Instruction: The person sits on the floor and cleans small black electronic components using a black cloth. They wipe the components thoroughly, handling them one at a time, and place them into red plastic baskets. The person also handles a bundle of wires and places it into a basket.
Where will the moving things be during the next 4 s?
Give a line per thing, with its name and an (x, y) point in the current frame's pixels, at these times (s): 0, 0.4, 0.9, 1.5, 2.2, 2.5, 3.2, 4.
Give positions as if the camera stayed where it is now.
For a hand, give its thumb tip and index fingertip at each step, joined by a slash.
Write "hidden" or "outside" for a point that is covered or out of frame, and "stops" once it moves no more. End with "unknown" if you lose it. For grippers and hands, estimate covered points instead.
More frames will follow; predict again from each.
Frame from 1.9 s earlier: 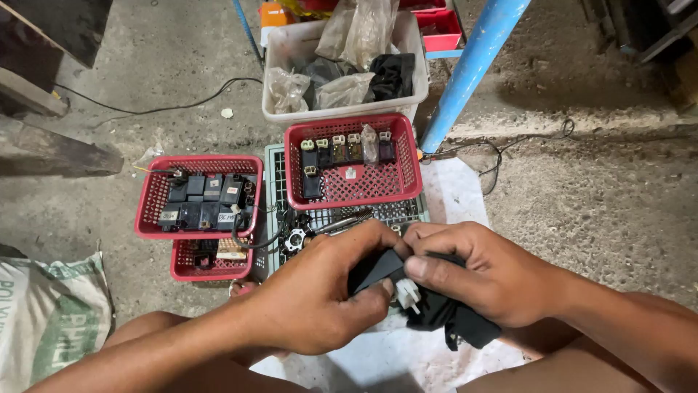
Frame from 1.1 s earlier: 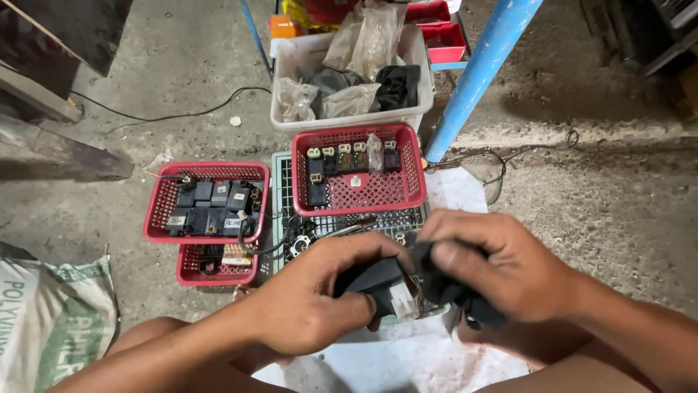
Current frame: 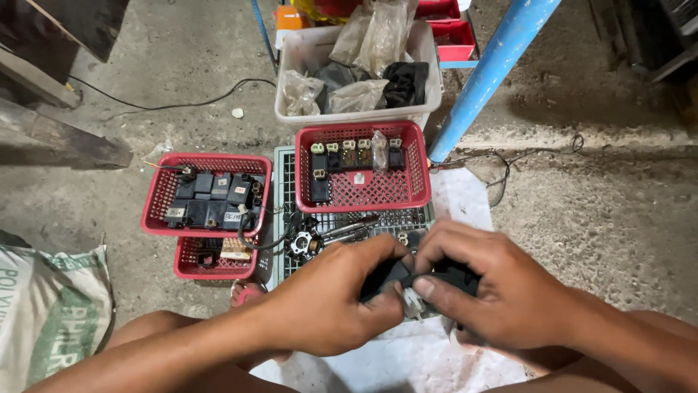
black electronic module with white connector: (387, 284) (388, 299) (380, 294) (393, 283) (391, 296) (383, 302) (387, 341) (367, 260)
black cloth: (453, 282) (461, 316) (461, 283) (453, 274) (444, 325) (449, 296) (447, 332) (451, 254)
left hand: (391, 301)/(399, 282) (394, 270)/(413, 277) (382, 239)/(408, 261) (400, 291)/(413, 288) (400, 308)/(415, 300) (385, 286)/(397, 270) (388, 309)/(394, 300) (360, 199)/(399, 225)
right hand: (424, 288)/(422, 281) (444, 262)/(449, 286) (433, 270)/(420, 263) (432, 286)/(420, 275) (434, 289)/(451, 304) (420, 277)/(422, 276) (427, 294)/(431, 302) (434, 234)/(423, 216)

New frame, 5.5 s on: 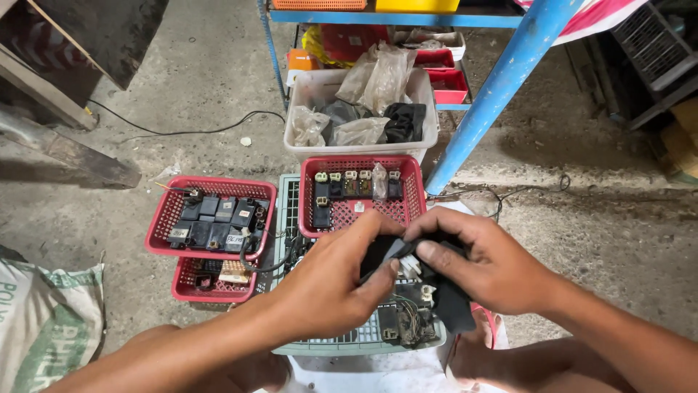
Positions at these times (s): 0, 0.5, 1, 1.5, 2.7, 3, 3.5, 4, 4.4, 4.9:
black electronic module with white connector: (383, 262) (388, 260) (378, 235) (391, 248) (379, 253) (381, 262) (395, 311) (373, 260) (388, 259) (391, 267)
black cloth: (447, 286) (457, 295) (465, 272) (454, 265) (448, 289) (452, 295) (458, 275) (456, 295) (454, 308) (470, 296)
left hand: (389, 271)/(396, 241) (398, 257)/(407, 232) (366, 205)/(391, 188) (389, 232)/(409, 194) (392, 268)/(405, 230) (396, 280)/(407, 239) (397, 346)/(422, 301) (371, 280)/(397, 218) (401, 284)/(413, 228) (394, 282)/(415, 241)
right hand: (425, 252)/(410, 248) (419, 252)/(407, 250) (435, 271)/(434, 247) (426, 252)/(436, 222) (430, 261)/(426, 259) (433, 274)/(427, 259) (449, 237)/(462, 233) (441, 278)/(426, 265) (419, 281)/(423, 264) (431, 289)/(416, 237)

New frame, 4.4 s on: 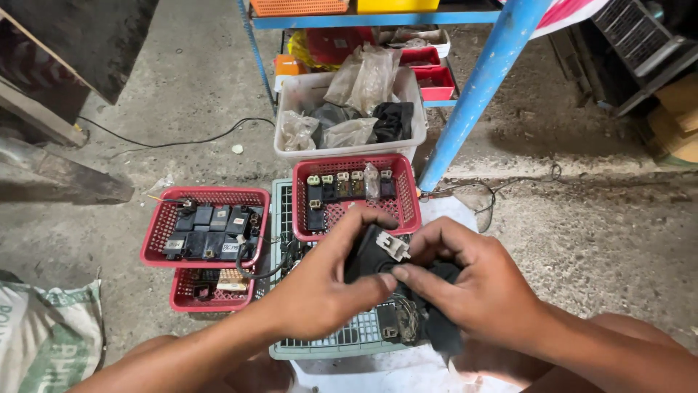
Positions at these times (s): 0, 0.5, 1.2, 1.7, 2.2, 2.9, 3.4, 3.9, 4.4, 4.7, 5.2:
black electronic module with white connector: (373, 260) (377, 268) (376, 276) (374, 275) (377, 275) (379, 259) (381, 255) (376, 258) (364, 271) (375, 262) (381, 262)
black cloth: (442, 306) (456, 293) (452, 284) (444, 310) (433, 309) (430, 291) (428, 291) (425, 295) (447, 291) (444, 283) (433, 293)
left hand: (387, 285)/(396, 227) (380, 283)/(400, 241) (392, 295)/(399, 261) (384, 298)/(398, 256) (395, 293)/(399, 256) (391, 263)/(399, 235) (393, 262)/(406, 227) (391, 267)/(397, 236) (369, 282)/(387, 231) (390, 271)/(392, 228) (394, 280)/(402, 239)
right hand: (406, 281)/(410, 263) (417, 287)/(400, 237) (423, 300)/(413, 253) (423, 286)/(413, 277) (422, 275)/(421, 273) (416, 253)/(413, 251) (419, 267)/(419, 241) (420, 258)/(415, 251) (441, 273)/(434, 259) (415, 280)/(415, 267) (416, 281)/(408, 255)

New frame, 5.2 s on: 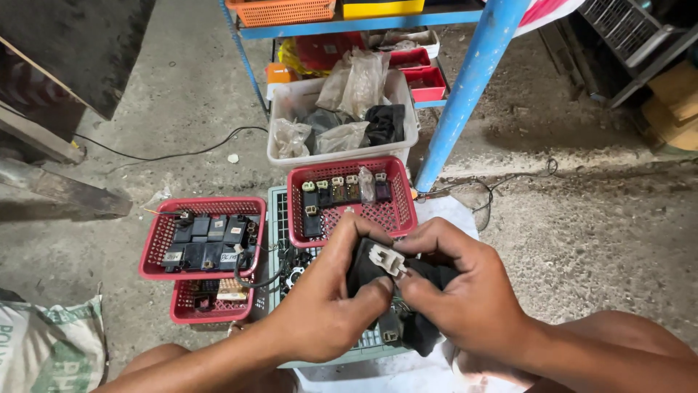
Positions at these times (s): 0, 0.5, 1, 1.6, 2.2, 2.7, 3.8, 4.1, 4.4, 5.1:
black electronic module with white connector: (372, 272) (356, 279) (361, 275) (370, 291) (372, 289) (368, 284) (372, 279) (373, 271) (377, 279) (372, 277)
black cloth: (425, 300) (439, 278) (429, 297) (453, 308) (447, 282) (432, 297) (420, 296) (425, 292) (437, 317) (426, 293)
left hand: (385, 289)/(392, 248) (366, 281)/(375, 245) (379, 295)/(380, 246) (381, 297)/(389, 270) (393, 304)/(395, 266) (383, 302)/(390, 259) (390, 292)/(391, 252) (389, 275)/(389, 246) (389, 282)/(392, 246) (385, 288)/(389, 249)
right hand: (409, 289)/(399, 263) (420, 294)/(408, 277) (410, 298)/(404, 281) (418, 276)/(404, 277) (419, 298)/(409, 275) (413, 278)/(407, 273) (412, 269)/(399, 271) (412, 282)/(380, 257) (417, 284)/(383, 265) (411, 277)/(392, 248)

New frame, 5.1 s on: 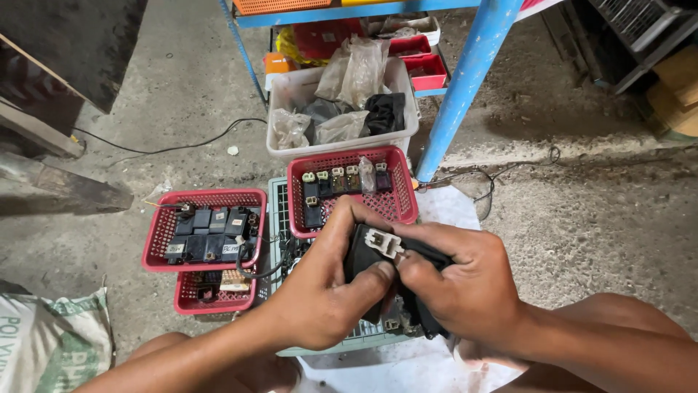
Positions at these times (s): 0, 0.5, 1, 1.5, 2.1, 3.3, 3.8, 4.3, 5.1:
black electronic module with white connector: (370, 264) (367, 268) (363, 254) (365, 236) (360, 227) (354, 227) (379, 261) (385, 264) (387, 269)
black cloth: (425, 279) (429, 288) (452, 255) (426, 238) (388, 240) (427, 235) (424, 245) (428, 245) (436, 248)
left hand: (384, 275)/(387, 236) (390, 275)/(384, 238) (335, 218)/(384, 196) (334, 196)/(379, 177) (332, 191)/(372, 181) (377, 238)/(363, 194) (370, 254)/(389, 207) (362, 306)/(392, 204) (349, 316)/(389, 203)
right hand: (410, 264)/(391, 236) (432, 211)/(406, 232) (453, 224)/(441, 211) (397, 254)/(386, 227) (360, 277)/(352, 211) (405, 249)/(416, 175) (396, 246)/(385, 211) (401, 245)/(401, 214) (406, 249)/(411, 229)

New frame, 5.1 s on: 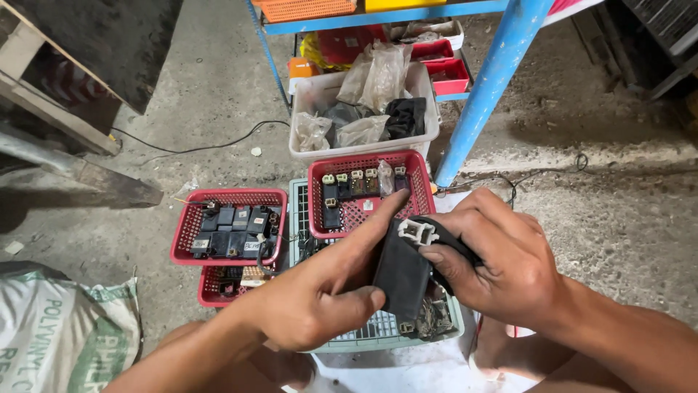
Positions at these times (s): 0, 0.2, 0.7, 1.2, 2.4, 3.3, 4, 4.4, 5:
black electronic module with white connector: (405, 265) (410, 266) (399, 280) (393, 277) (353, 262) (364, 265) (355, 284) (357, 281) (323, 284)
black cloth: (454, 247) (458, 251) (444, 258) (439, 268) (397, 285) (409, 289) (463, 302) (442, 329) (378, 283)
left hand: (366, 309)/(408, 200) (387, 285)/(406, 209) (396, 300)/(393, 223) (397, 274)/(401, 236) (341, 257)/(348, 217) (340, 254)/(359, 221) (325, 269)/(347, 236) (387, 297)/(360, 243) (357, 289)/(341, 242)
right hand: (423, 247)/(429, 227) (437, 249)/(437, 225) (416, 263)/(426, 243) (413, 270)/(416, 246) (396, 308)/(382, 267) (398, 302)/(381, 261) (460, 248)/(436, 260) (427, 294)/(420, 284) (426, 284)/(412, 272)

